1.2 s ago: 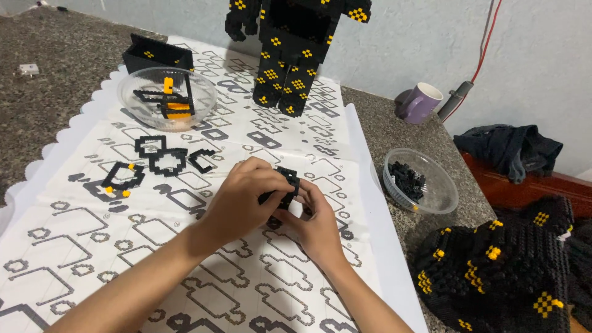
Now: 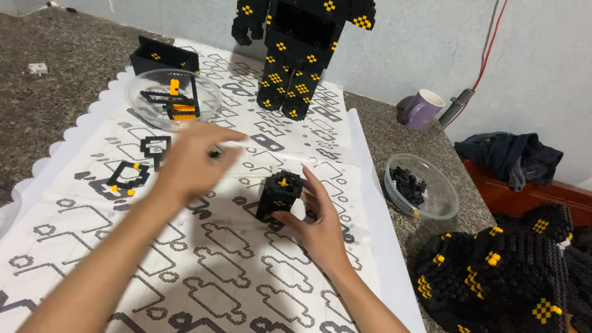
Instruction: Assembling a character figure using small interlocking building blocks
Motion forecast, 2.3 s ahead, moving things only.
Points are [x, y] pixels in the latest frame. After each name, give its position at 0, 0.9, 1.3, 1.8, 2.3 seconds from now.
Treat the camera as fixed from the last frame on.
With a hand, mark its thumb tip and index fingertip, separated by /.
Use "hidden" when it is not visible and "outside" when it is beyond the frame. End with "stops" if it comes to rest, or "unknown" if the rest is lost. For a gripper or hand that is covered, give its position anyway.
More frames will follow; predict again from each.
small white mallet: [264, 151] [286, 155] [283, 168] [267, 184] [264, 170]
left hand: [239, 150]/[246, 140] [260, 155]/[262, 179] [257, 169]/[272, 166] [238, 181]/[246, 183] [237, 169]/[245, 177]
right hand: [272, 214]/[306, 169] [272, 207]/[290, 176] [275, 207]/[292, 176] [284, 211]/[296, 177] [279, 207]/[305, 160]

